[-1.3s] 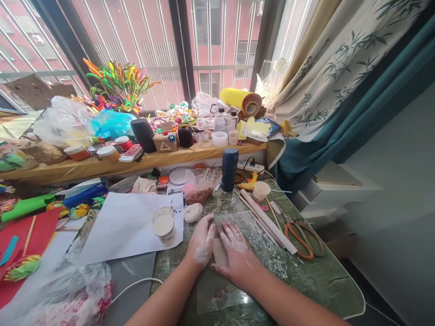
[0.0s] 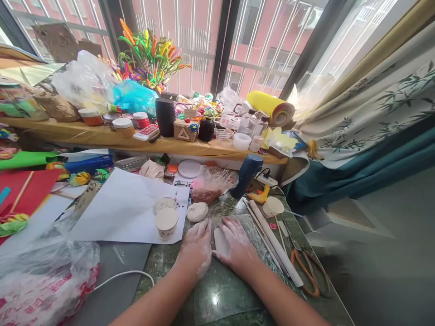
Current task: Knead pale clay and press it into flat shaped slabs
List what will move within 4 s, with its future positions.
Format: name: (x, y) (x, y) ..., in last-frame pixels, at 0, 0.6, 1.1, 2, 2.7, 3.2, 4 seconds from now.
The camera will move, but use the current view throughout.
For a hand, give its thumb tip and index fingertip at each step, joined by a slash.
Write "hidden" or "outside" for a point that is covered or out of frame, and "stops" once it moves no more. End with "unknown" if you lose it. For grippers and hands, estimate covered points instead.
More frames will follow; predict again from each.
flat pale clay slab: (221, 241) (224, 217) (227, 213) (231, 208) (233, 211) (231, 210) (250, 206)
right hand: (215, 253)/(218, 226) (214, 224)/(218, 208) (220, 224)/(224, 203) (229, 221)/(232, 198) (233, 206)/(233, 202) (236, 210)/(234, 205) (253, 208)/(250, 203)

